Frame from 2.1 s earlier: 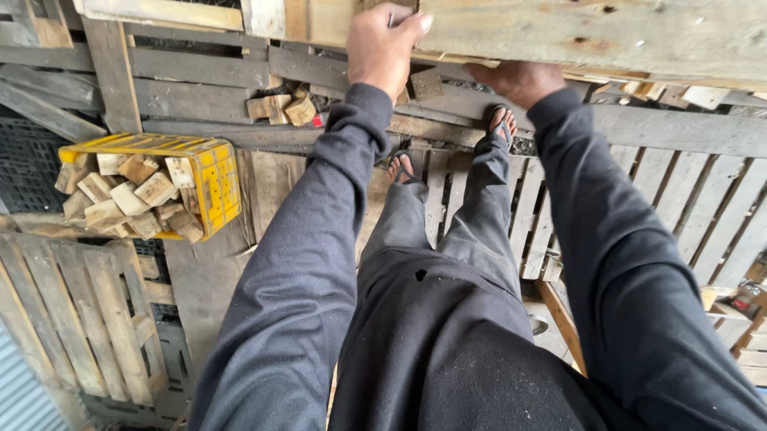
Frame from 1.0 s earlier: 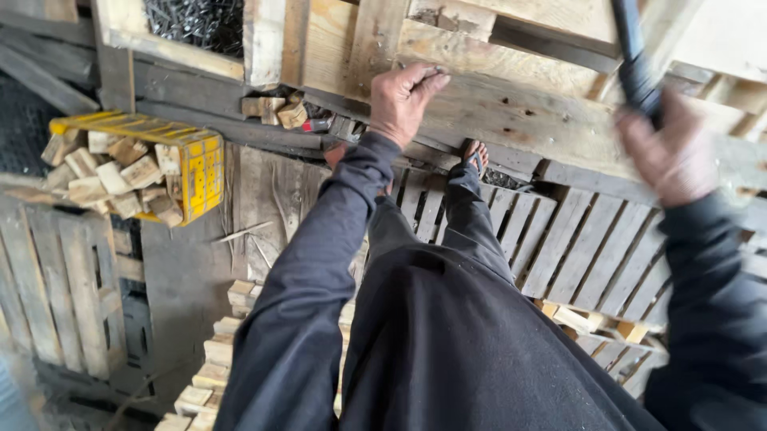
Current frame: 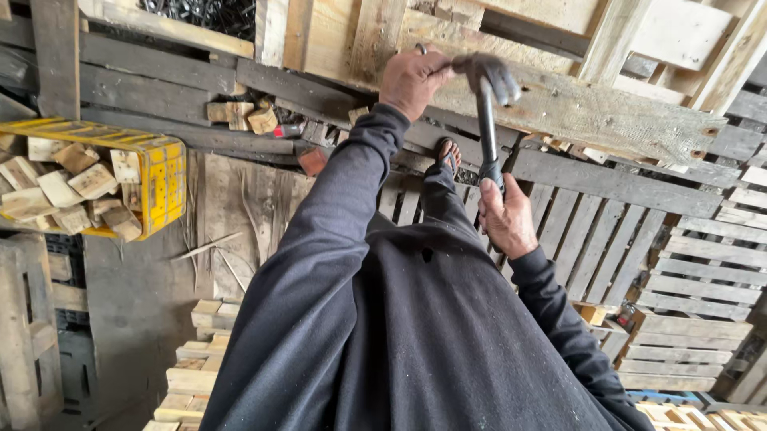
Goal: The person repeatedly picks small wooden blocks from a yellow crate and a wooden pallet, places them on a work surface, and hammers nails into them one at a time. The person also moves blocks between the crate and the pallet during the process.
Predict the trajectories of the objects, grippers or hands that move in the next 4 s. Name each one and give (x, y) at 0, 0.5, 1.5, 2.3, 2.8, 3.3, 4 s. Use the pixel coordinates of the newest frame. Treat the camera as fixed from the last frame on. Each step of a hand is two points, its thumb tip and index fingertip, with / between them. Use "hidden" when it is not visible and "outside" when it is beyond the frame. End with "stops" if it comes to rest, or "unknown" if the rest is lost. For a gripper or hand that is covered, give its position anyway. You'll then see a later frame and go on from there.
claw hammer with black grip: (488, 132) (481, 143) (482, 144) (617, 193) (603, 100) (498, 132) (484, 142)
handful of nails: (441, 67) (427, 41) hidden hidden hidden hidden (377, 90)
left hand: (451, 70)/(449, 72) (432, 38)/(436, 42) (384, 12)/(377, 20) (390, 20)/(383, 28) (387, 18)/(367, 26) (386, 28)/(382, 37) (370, 75)/(372, 56)
right hand: (484, 181)/(484, 193) (475, 183)/(473, 192) (475, 187)/(475, 194) (602, 229)/(589, 188) (559, 164)/(543, 168) (488, 179)/(486, 186) (477, 181)/(473, 189)

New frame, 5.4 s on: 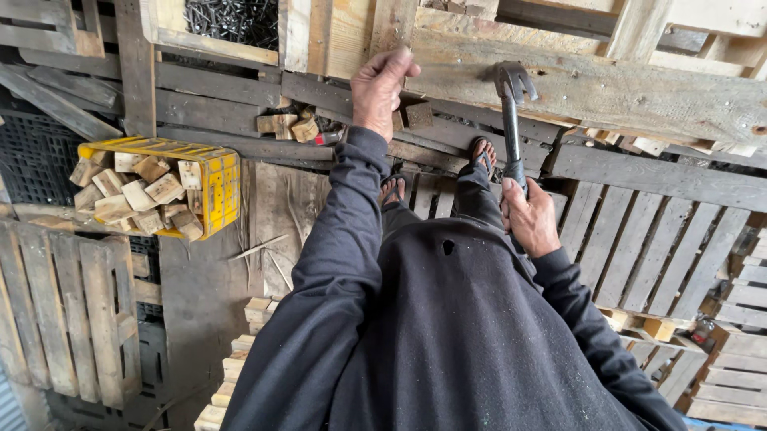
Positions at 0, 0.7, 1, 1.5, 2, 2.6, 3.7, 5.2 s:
claw hammer with black grip: (512, 134) (502, 138) (472, 139) (472, 138) (469, 128) (536, 76) (457, 129) outside
handful of nails: (401, 60) (425, 65) (434, 72) (432, 78) hidden hidden hidden (318, 64)
left hand: (399, 55)/(404, 60) (436, 66)/(435, 55) (443, 66)/(445, 61) (437, 78)/(438, 58) (433, 96)/(429, 36) (434, 91)/(439, 31) (432, 94)/(431, 36) (278, 47)/(307, 36)
right hand: (507, 182)/(505, 193) (508, 182)/(510, 197) (488, 180)/(497, 187) (498, 181)/(504, 190) (507, 178)/(510, 176) (590, 153)/(576, 158) (497, 171)/(501, 173) (528, 37)/(535, 45)

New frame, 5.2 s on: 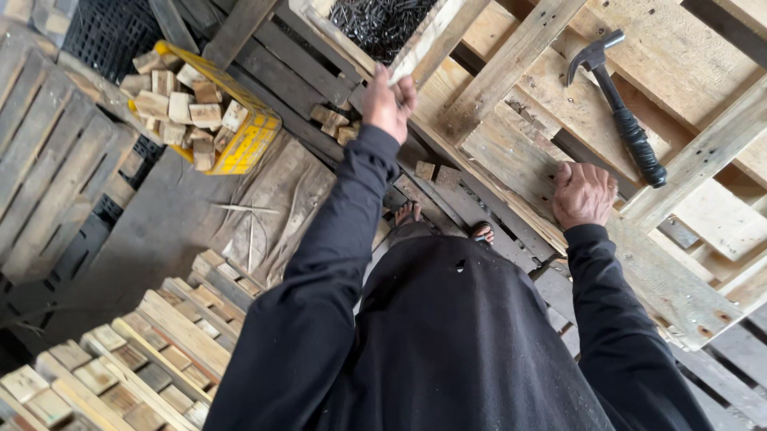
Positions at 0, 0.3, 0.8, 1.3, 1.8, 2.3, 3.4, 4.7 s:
weathered plank with blocks attached: (593, 239) (587, 236) (590, 229) (590, 228) (577, 226) (559, 209) (420, 254) (267, 321)
handful of nails: (399, 93) (375, 34) hidden hidden hidden hidden hidden hidden
left hand: (378, 64)/(404, 70) outside/(371, 1) (407, 34)/(394, 11) (496, 213)/(541, 153) (479, 179)/(528, 143) (494, 196)/(468, 161) (393, 245)/(402, 237) (300, 335)/(291, 331)
right hand: (563, 165)/(565, 175) (564, 171)/(564, 181) (566, 180)/(563, 187) (563, 172)/(563, 178) (493, 262)/(498, 249) (612, 239)/(624, 237) (512, 253)/(529, 246) (265, 287)/(280, 293)

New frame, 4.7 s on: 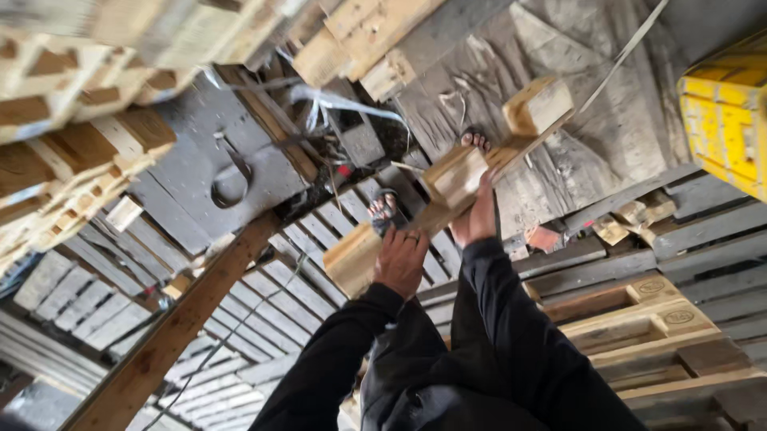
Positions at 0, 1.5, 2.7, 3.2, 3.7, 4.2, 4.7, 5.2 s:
weathered plank with blocks attached: (449, 194) (420, 53) (453, 10) (453, 10) (453, 10) (453, 10) hidden hidden
left hand: (417, 253)/(423, 233) (355, 82)/(359, 82) (400, 160)/(388, 143) (401, 257)/(398, 235) (438, 260)/(438, 232) (502, 305)/(501, 280) (611, 211)/(646, 206) (623, 180)/(627, 203)
right hand: (493, 171)/(464, 162) (489, 13)/outside (445, 160)/(453, 152) (450, 308)/(450, 299) (422, 338)/(421, 326) (474, 325)/(473, 313) (530, 300)/(523, 294) (615, 212)/(612, 237)

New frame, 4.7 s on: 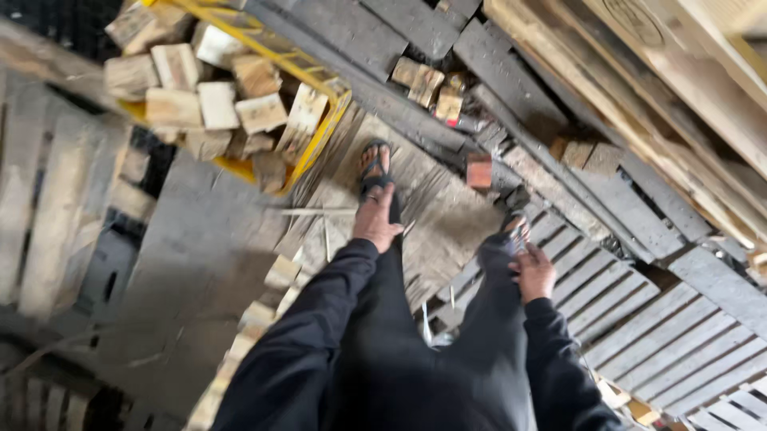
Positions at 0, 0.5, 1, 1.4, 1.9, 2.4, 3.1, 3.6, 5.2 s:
gray-brown wooden block: (405, 72) (405, 72) (408, 75) (399, 80) (396, 81) (417, 109) (753, 279) outside hidden
pale wooden block with nail marks: (425, 84) (425, 84) (427, 82) (418, 88) (419, 84) (441, 111) outside outside hidden
tan wooden block: (448, 104) (448, 104) (468, 117) (454, 106) (438, 95) (462, 122) (759, 368) outside hidden
brown wooden block with dark stains: (575, 153) (575, 153) (575, 153) (575, 153) (575, 153) (575, 153) (575, 153) (575, 153) (560, 158)
left hand: (400, 227)/(389, 184) (401, 94)/(422, 67) (407, 95)/(432, 61) (401, 109)/(417, 75) (404, 85)/(381, 67) (415, 121)/(404, 114) (718, 347)/outside unknown
right hand: (522, 248)/(524, 236) (427, 109)/(461, 81) (461, 120)/(479, 110) (445, 113)/(466, 103) (419, 98)/(439, 76) (451, 136)/(469, 114) (674, 339)/(706, 331) outside (547, 158)/(585, 157)

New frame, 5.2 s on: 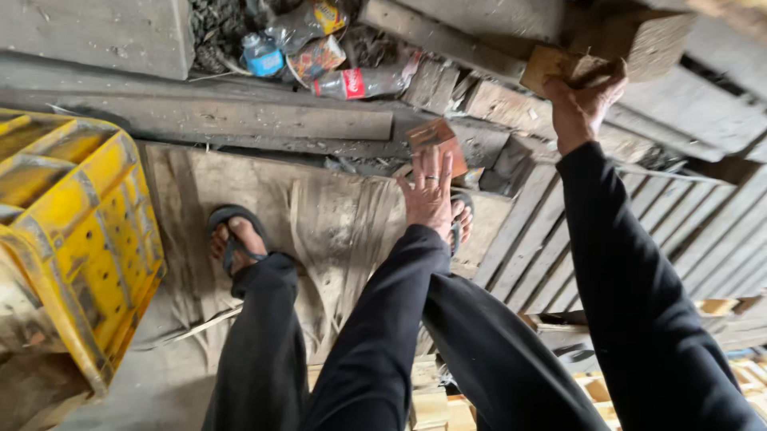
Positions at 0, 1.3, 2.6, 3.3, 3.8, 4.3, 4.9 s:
reddish wooden block: (436, 146) (234, 53) stops
brown wooden block with dark stains: (566, 74) (418, 139) (325, 50) stops
left hand: (458, 197)/(448, 143) (405, 141)/(399, 122) unknown
right hand: (544, 83)/(607, 54) (626, 66)/(639, 71) outside unknown

